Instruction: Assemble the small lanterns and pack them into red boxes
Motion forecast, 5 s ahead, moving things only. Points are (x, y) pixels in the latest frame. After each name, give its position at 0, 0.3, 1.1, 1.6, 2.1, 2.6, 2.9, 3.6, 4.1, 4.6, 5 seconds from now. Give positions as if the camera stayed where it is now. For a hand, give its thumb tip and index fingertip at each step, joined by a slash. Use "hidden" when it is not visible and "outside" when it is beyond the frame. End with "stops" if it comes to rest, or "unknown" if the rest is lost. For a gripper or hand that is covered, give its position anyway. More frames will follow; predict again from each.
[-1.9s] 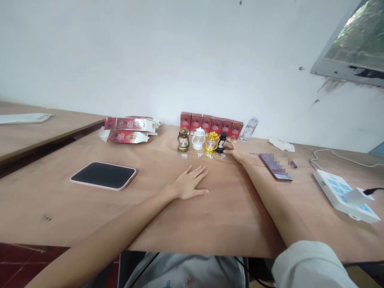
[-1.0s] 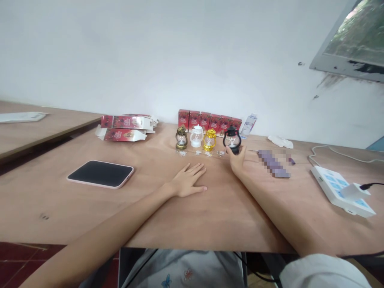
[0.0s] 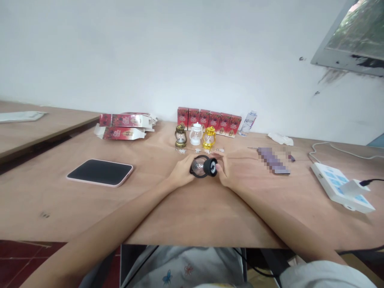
small black lantern: (203, 166) (188, 147) (190, 149) (196, 158) (194, 157) (186, 152) (191, 155) (198, 164) stops
white battery cover: (221, 150) (221, 150) (220, 153) (217, 166) (214, 179) stops
thin wire lantern handle: hidden hidden hidden (213, 167) (204, 186) stops
left hand: (200, 171)/(201, 157) (196, 160)/(192, 159) (196, 163)/(193, 160) (201, 166)/(199, 154) (201, 164)/(198, 155) (194, 166)/(194, 154) (193, 170)/(198, 159) (201, 173)/(202, 160) (201, 173)/(197, 168) (203, 172)/(197, 166) (202, 172)/(198, 164)
right hand: (216, 165)/(213, 154) (219, 155)/(219, 146) (220, 154)/(216, 154) (212, 167)/(212, 166) (228, 158)/(221, 152) (217, 166)/(212, 167) (211, 171)/(207, 169) (210, 165)/(207, 166) (210, 165)/(208, 167) (214, 161)/(212, 163) (208, 173)/(207, 173)

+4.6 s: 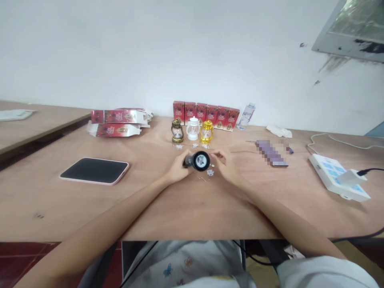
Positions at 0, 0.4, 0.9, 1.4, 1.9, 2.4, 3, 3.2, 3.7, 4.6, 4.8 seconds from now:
silver button battery: hidden (210, 166) (211, 165) (211, 163) (205, 160) hidden hidden hidden hidden hidden hidden
silver button battery: hidden hidden hidden hidden hidden (212, 165) (212, 164) (214, 151) (205, 160) hidden hidden
right hand: (211, 156)/(209, 158) (206, 168)/(205, 168) (208, 168)/(206, 170) (209, 162)/(210, 164) (209, 160)/(207, 161) (215, 158)/(211, 157) (212, 162)/(212, 164) (215, 153)/(213, 155) (206, 160)/(208, 157) (204, 165)/(207, 158) (212, 156)/(209, 150)

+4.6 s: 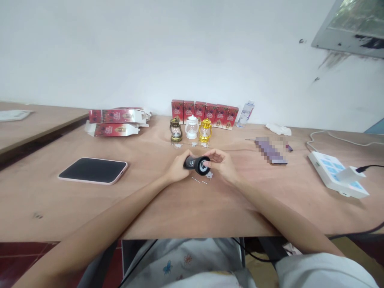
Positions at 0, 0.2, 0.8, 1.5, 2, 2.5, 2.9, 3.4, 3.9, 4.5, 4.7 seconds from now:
small black lantern: (198, 164) (197, 160) (193, 153) (196, 156) (196, 160) (197, 158) (196, 154) stops
white battery cover: (209, 175) (209, 175) (209, 163) (207, 155) (202, 159) (202, 158) (200, 153) stops
left hand: (194, 169)/(193, 162) (194, 166)/(191, 160) (190, 163)/(191, 153) (194, 163)/(190, 158) (194, 165)/(190, 161) (194, 165)/(191, 160) (193, 165)/(195, 150) (193, 164)/(195, 151) (193, 163)/(194, 151) (190, 163)/(191, 154) (190, 164)/(189, 157)
right hand: (202, 164)/(205, 156) (210, 154)/(207, 149) (208, 164)/(207, 162) (208, 159)/(209, 157) (207, 164)/(202, 166) (208, 164)/(199, 163) (204, 167)/(197, 155) (210, 161)/(205, 150) (209, 162)/(209, 163) stops

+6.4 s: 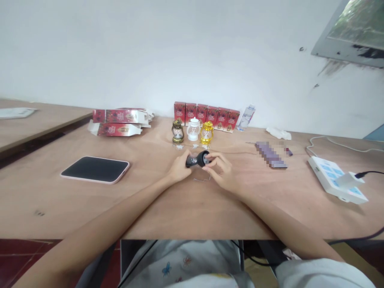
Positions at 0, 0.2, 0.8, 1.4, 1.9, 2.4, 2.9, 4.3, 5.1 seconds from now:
right hand: (206, 167)/(208, 169) (205, 167)/(208, 171) (206, 167)/(208, 171) (208, 163)/(209, 167) (213, 157)/(209, 158) (213, 162)/(209, 161) (211, 162)/(207, 150) (215, 161)/(207, 160) (215, 159)/(210, 159)

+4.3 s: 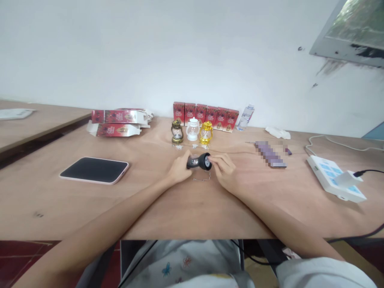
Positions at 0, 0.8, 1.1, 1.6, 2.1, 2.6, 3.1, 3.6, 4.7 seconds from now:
small black lantern: (199, 162) (199, 161) (199, 161) (199, 161) (199, 162) (201, 159) (217, 147) stops
thin wire lantern handle: (202, 178) (202, 178) (202, 178) (202, 178) (202, 178) (202, 178) (208, 179) (214, 181) (208, 183)
left hand: (188, 170)/(192, 162) (188, 169)/(191, 162) (188, 169)/(191, 162) (188, 170)/(192, 162) (187, 169)/(190, 160) (194, 164)/(194, 154) (211, 181)/(209, 175) (205, 180)/(205, 181) (199, 182)/(194, 185)
right hand: (214, 161)/(206, 160) (214, 159)/(210, 159) (214, 160)/(209, 161) (213, 161)/(209, 161) (212, 163)/(208, 161) (206, 164)/(208, 152) (226, 146)/(223, 151) stops

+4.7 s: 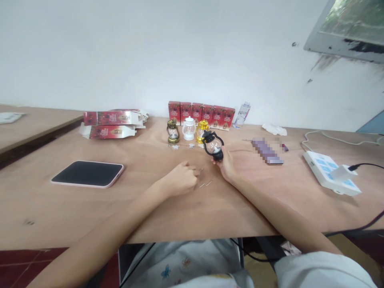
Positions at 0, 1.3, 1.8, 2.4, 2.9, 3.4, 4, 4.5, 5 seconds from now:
small black lantern: (213, 146) (205, 154) (202, 157) (201, 159) (202, 159) (200, 163) (198, 163) (197, 163) (204, 152)
thin wire lantern handle: (205, 183) (187, 156) (183, 152) (183, 151) (183, 152) (183, 154) (181, 157) (180, 158) (194, 157)
left hand: (196, 182)/(191, 185) (184, 149)/(181, 148) (181, 141)/(184, 144) (181, 142)/(183, 145) (181, 144)/(182, 147) (186, 145)/(184, 152) (186, 149)/(182, 154) (180, 151)/(177, 153) (192, 164)/(196, 165)
right hand: (221, 145)/(219, 151) (213, 150)/(213, 154) (210, 152)/(209, 159) (210, 153)/(206, 159) (211, 154)/(206, 157) (209, 155)/(207, 161) (210, 157)/(211, 164) (206, 158)/(209, 164) (201, 162)/(208, 156)

